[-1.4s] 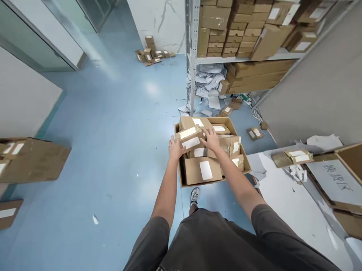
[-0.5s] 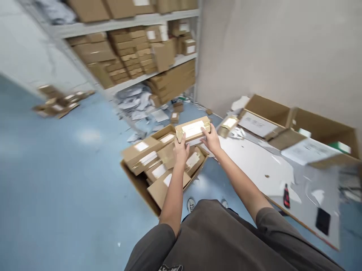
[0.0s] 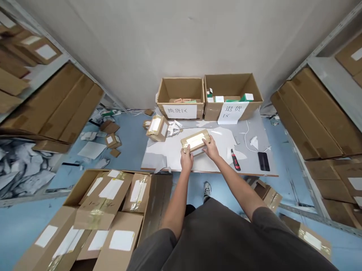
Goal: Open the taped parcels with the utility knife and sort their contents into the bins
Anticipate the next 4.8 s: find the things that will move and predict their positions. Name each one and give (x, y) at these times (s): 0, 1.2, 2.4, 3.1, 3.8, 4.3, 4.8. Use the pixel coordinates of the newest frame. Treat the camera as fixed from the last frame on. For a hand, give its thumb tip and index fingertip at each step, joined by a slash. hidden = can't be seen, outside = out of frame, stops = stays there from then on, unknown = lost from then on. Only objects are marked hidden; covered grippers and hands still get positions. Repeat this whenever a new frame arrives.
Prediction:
small taped cardboard parcel: (196, 142) (194, 148) (197, 146) (195, 145) (197, 143) (195, 150) (196, 144)
left hand: (191, 154)/(189, 145) (192, 163)/(192, 152) (195, 160)/(194, 148) (195, 150)/(192, 138) (193, 157)/(193, 147) (191, 146)/(190, 139) (192, 157)/(192, 144)
right hand: (202, 151)/(202, 139) (199, 163)/(197, 153) (198, 158)/(199, 147) (199, 146)/(201, 136) (201, 157)/(199, 149) (200, 145)/(201, 139) (199, 155)/(199, 142)

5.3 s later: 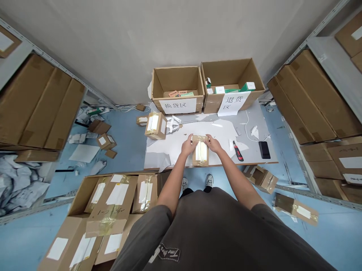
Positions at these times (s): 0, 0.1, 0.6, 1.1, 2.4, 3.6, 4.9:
small taped cardboard parcel: (200, 151) (199, 150) (201, 146) (199, 145) (194, 143) (199, 140) (198, 140)
left hand: (197, 142)/(192, 134) (197, 142)/(192, 135) (206, 162)/(197, 149) (195, 154)/(189, 146) (192, 158)/(187, 150) (199, 155)/(194, 144) (197, 155)/(192, 146)
right hand: (204, 141)/(205, 135) (204, 141)/(206, 136) (205, 151)/(207, 145) (201, 158)/(205, 146) (194, 157)/(187, 148) (202, 154)/(198, 147) (199, 154)/(194, 146)

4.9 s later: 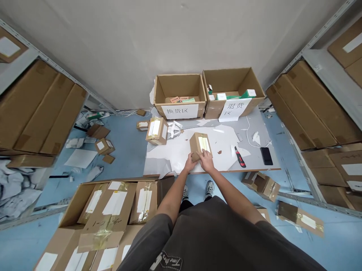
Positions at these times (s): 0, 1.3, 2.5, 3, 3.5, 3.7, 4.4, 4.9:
small taped cardboard parcel: (200, 145) (196, 146) (197, 147) (195, 152) stops
red and black utility knife: (240, 157) (240, 157) (224, 147) (202, 150) (200, 149) (199, 149) (194, 147) (196, 149)
left hand: (199, 161)/(194, 152) (196, 161)/(196, 150) (195, 163)/(196, 152) (194, 167)/(196, 158) (197, 168)/(194, 155) (196, 162)/(191, 147) (195, 162)/(192, 144) (195, 162)/(191, 144)
right hand: (201, 160)/(196, 152) (227, 159)/(229, 150) (223, 148)/(223, 145) (202, 150)/(203, 150) unknown

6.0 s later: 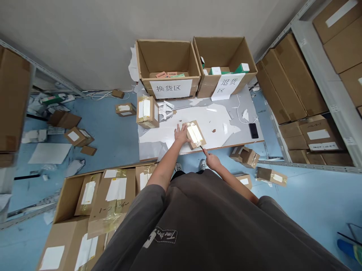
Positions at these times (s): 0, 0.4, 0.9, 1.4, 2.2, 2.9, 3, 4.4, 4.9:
red and black utility knife: (205, 152) (213, 142) (214, 137) (210, 135) (210, 135) (210, 136) (211, 136) (211, 140) (216, 136)
left hand: (193, 142)/(187, 125) (194, 144)/(202, 134) (193, 140)/(195, 130) (195, 137)/(195, 129) (195, 136)/(195, 130) (195, 137)/(195, 130) (195, 137)/(195, 130) (198, 139)/(195, 128) (195, 134)/(196, 127)
right hand: (207, 159)/(204, 149) (213, 145)/(214, 140) (213, 135)/(212, 134) (208, 135)/(206, 133) unknown

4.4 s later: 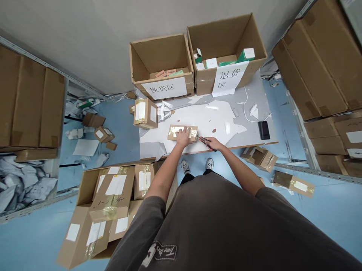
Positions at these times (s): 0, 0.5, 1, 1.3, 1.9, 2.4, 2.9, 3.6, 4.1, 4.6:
small taped cardboard parcel: (183, 133) (182, 133) (183, 136) (183, 137) (183, 138) (183, 140) (182, 140) (183, 141) (187, 138) (187, 134)
red and black utility knife: (206, 142) (210, 139) (203, 137) (203, 135) (204, 134) (202, 134) (201, 133) (206, 129) (207, 130) (205, 132)
left hand: (192, 141)/(190, 129) (190, 135)/(192, 128) (190, 135)/(190, 127) (189, 134)/(191, 129) (188, 137)/(189, 130) (189, 137)/(190, 131) (189, 139)/(190, 133) (188, 148)/(191, 134) (188, 134)/(182, 126) (188, 143)/(192, 133)
right hand: (204, 142)/(201, 140) (210, 134)/(209, 136) (204, 139)/(203, 136) (204, 137)/(203, 134) (204, 136)/(202, 133) (204, 136)/(202, 134) (203, 135)/(201, 132) (208, 131)/(206, 128) (208, 128)/(206, 126) (205, 128)/(204, 130)

